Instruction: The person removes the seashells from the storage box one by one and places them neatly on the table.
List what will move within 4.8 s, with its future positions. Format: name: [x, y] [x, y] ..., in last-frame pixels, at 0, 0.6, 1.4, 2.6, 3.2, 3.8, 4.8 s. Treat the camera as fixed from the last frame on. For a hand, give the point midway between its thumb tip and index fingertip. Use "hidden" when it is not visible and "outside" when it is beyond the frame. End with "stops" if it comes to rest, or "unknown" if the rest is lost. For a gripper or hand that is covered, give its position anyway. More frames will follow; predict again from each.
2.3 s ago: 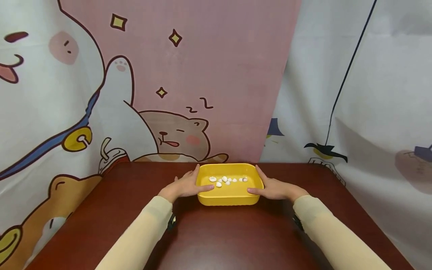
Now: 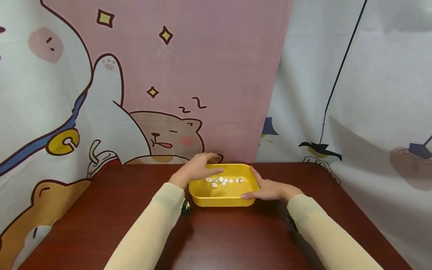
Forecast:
left hand: [225, 164] [245, 176] [248, 182] stops

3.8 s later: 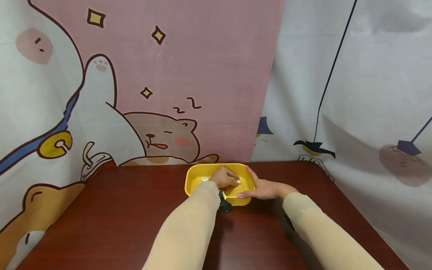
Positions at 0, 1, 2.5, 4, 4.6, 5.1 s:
small white seashell: [239, 181] [239, 182] [194, 185] hidden hidden [190, 222]
left hand: [244, 183] [245, 184] [200, 186] [193, 230] [195, 225] [192, 223]

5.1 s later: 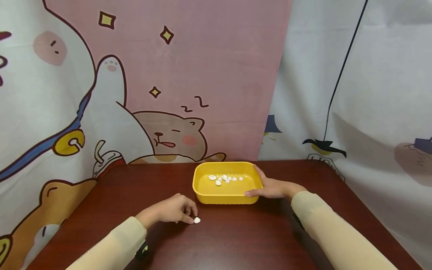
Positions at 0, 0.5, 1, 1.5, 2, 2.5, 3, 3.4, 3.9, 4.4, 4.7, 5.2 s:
small white seashell: [241, 178] [241, 178] [241, 178] [241, 178] [241, 178] [241, 178] [241, 179] [241, 179] [241, 178] [242, 180] [237, 178] [227, 174]
left hand: [200, 221] [201, 221] [207, 209] [231, 181] [244, 177] [245, 176] [248, 179] [246, 180] [247, 180] [248, 181] [249, 181] [241, 176]

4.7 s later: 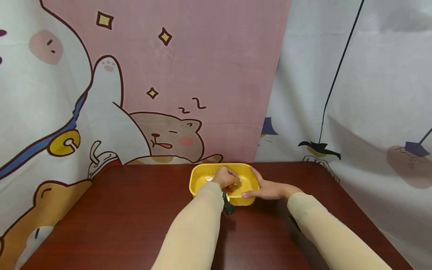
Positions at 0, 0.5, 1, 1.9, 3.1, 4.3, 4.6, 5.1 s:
small white seashell: [234, 179] [224, 175] [213, 171] [204, 208] [204, 223] stops
left hand: [245, 183] [238, 178] [217, 171] [210, 208] [209, 223] stops

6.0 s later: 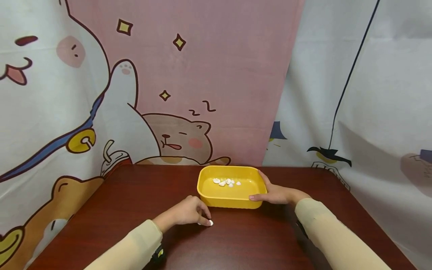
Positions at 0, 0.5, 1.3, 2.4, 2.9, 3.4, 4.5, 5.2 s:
left hand: [215, 223] [224, 195] [242, 178] [244, 185] [244, 186] [243, 186] [241, 188] [238, 178]

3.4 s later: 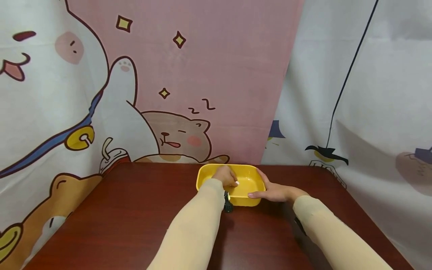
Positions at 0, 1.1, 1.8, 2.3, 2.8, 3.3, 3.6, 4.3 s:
small white seashell: [237, 183] [235, 184] [232, 176] [232, 173] [229, 183] [223, 207] [224, 217] [221, 221]
left hand: [242, 185] [240, 186] [237, 176] [236, 173] [231, 183] [228, 207] [228, 217] [226, 221]

